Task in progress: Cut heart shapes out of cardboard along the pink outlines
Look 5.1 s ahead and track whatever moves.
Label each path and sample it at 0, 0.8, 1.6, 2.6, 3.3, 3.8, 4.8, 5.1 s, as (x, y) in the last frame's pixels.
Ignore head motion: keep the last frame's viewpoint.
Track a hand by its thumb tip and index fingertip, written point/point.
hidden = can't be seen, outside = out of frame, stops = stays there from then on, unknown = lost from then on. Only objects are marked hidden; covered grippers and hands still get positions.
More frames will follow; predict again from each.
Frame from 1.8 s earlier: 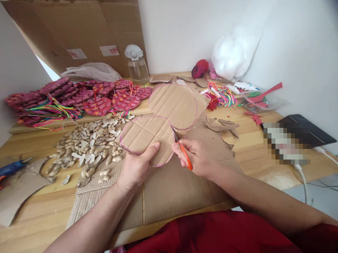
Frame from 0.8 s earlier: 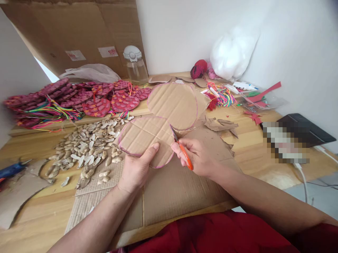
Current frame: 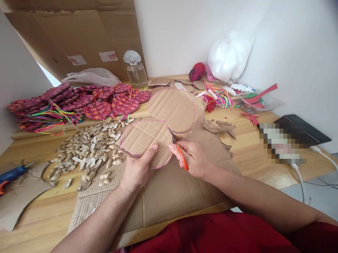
orange-handled scissors: (178, 148) (178, 147) (189, 127) (200, 126) (180, 137) (177, 143) (173, 151) (174, 148)
pink-outlined cardboard heart with crossed creases: (147, 141) (146, 141) (141, 138) (133, 135) (129, 134) (131, 134) (136, 135) (137, 136)
pink-outlined cardboard piece with untrimmed edge: (174, 109) (173, 109) (165, 101) (155, 95) (145, 100) (147, 102) (159, 102) (161, 103)
left hand: (157, 145)/(147, 130) (157, 144)/(146, 130) (148, 139)/(139, 126) (142, 136)/(131, 124) (133, 133)/(122, 124) (135, 132)/(123, 125) (136, 134)/(127, 124) (138, 134)/(128, 125)
right hand: (169, 148)/(181, 159) (169, 145)/(181, 158) (177, 133)/(179, 126) (204, 108)/(196, 118) (170, 141)/(173, 143) (167, 146)/(172, 148) (167, 157)/(177, 154) (168, 154)/(173, 152)

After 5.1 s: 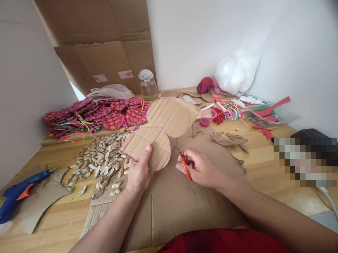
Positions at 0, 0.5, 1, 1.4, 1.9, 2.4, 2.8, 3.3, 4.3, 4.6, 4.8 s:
orange-handled scissors: (183, 161) (183, 163) (186, 162) (187, 157) stops
pink-outlined cardboard heart with crossed creases: (148, 148) (149, 148) (153, 151) (157, 154) (160, 156) stops
pink-outlined cardboard piece with untrimmed edge: (171, 117) (173, 118) (179, 121) (186, 125) stops
left hand: (150, 145)/(140, 136) (150, 146)/(140, 137) (155, 149)/(146, 138) (159, 153)/(151, 141) (163, 155)/(157, 143) stops
right hand: (177, 166)/(182, 165) (178, 169)/(185, 167) (178, 166)/(191, 168) (179, 162)/(191, 167) (181, 160)/(191, 167) (181, 160)/(190, 168) (180, 160)/(190, 167) (181, 161)/(189, 167) (181, 160)/(189, 167) (181, 161)/(190, 167) (180, 163)/(189, 167)

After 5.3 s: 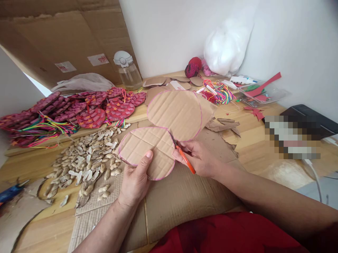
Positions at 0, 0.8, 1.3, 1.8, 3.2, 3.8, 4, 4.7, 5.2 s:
pink-outlined cardboard heart with crossed creases: (147, 152) (149, 153) (149, 154) (150, 154) (149, 153) (149, 153) (148, 153) (143, 147) (141, 147)
pink-outlined cardboard piece with untrimmed edge: (177, 114) (178, 115) (176, 116) (176, 116) (177, 115) (177, 117) (176, 118) (187, 130) (187, 130)
left hand: (150, 151)/(142, 137) (152, 152)/(144, 137) (153, 152)/(146, 138) (153, 152)/(145, 138) (152, 152)/(142, 137) (152, 151)/(143, 137) (151, 149)/(142, 137) (144, 146)/(136, 135) (144, 146)/(136, 134)
right hand: (170, 157)/(183, 159) (172, 154)/(185, 162) (172, 154)/(184, 160) (173, 152)/(183, 160) (172, 150)/(185, 161) (170, 151)/(183, 161) (170, 151)/(183, 160) (168, 153)/(181, 160) (171, 148)/(178, 154)

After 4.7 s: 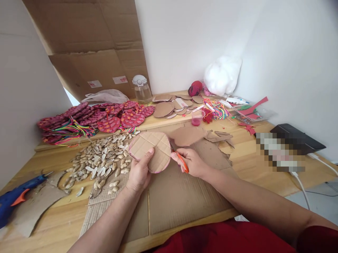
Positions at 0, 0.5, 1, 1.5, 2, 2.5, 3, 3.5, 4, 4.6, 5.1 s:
orange-handled scissors: (180, 157) (182, 150) (186, 145) (184, 144) (178, 159) (183, 150) (189, 150) (192, 148) (190, 150) (184, 151) (180, 145)
pink-outlined cardboard heart with crossed creases: (151, 150) (149, 150) (161, 155) (163, 154) (160, 154) (160, 155) (165, 154) (170, 153) (168, 151) (158, 146) (157, 146)
left hand: (153, 149)/(146, 141) (153, 149)/(145, 139) (163, 155)/(161, 146) (161, 153)/(161, 148) (158, 151)/(159, 146) (158, 152)/(159, 146) (161, 155)/(163, 146) (163, 156)/(166, 146) (163, 157)/(163, 146) (158, 154)/(152, 140) (159, 153)/(153, 139)
right hand: (171, 156)/(182, 164) (174, 152)/(180, 158) (176, 146)/(180, 151) (181, 143)/(179, 150) (171, 165)/(171, 161) (178, 144)/(177, 151) (180, 144)/(178, 147) (183, 142)/(177, 140) (180, 143)/(175, 141) (178, 144)/(178, 148) (172, 138)/(173, 145)

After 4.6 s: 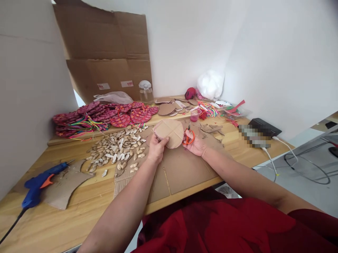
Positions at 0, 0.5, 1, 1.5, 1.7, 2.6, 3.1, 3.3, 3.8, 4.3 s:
orange-handled scissors: (190, 135) (186, 132) (188, 126) (184, 133) stops
pink-outlined cardboard heart with crossed creases: (170, 133) (169, 133) (170, 133) (169, 137) (169, 137) (164, 137) stops
left hand: (171, 137)/(164, 129) (171, 137)/(163, 128) (171, 138)/(163, 129) (173, 139)/(160, 130) stops
right hand: (186, 130)/(184, 135) (180, 126)/(180, 132) (181, 128)/(181, 128) (180, 132)/(180, 133) (180, 133)/(181, 135) (179, 135)/(185, 141) stops

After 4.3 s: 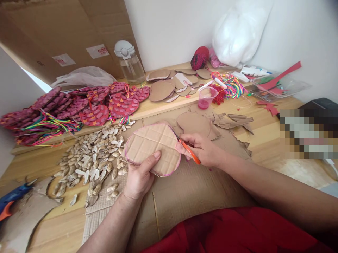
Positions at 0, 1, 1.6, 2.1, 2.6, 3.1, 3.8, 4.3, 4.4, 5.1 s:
orange-handled scissors: (185, 146) (184, 147) (183, 144) (188, 135) (193, 131) (202, 123) (195, 129) (188, 139) (190, 138) (196, 130)
pink-outlined cardboard heart with crossed creases: (153, 148) (153, 149) (152, 147) (157, 143) (162, 142) (171, 128) (164, 133) (155, 143) (156, 143) (160, 147)
left hand: (159, 151)/(143, 132) (160, 151)/(142, 131) (160, 150)/(143, 131) (152, 144)/(150, 139) (135, 139)/(150, 136) (143, 141)/(149, 139) (143, 143)/(147, 146) (163, 152)/(153, 142) (164, 152)/(153, 142) (160, 152)/(154, 144)
right hand: (173, 150)/(188, 154) (173, 149)/(185, 155) (173, 145)/(183, 152) (176, 143)/(183, 144) (178, 136)/(186, 138) (186, 123)/(191, 127) (178, 135)/(185, 136) (173, 145)/(180, 147) (174, 143)/(180, 145) (178, 135)/(185, 134)

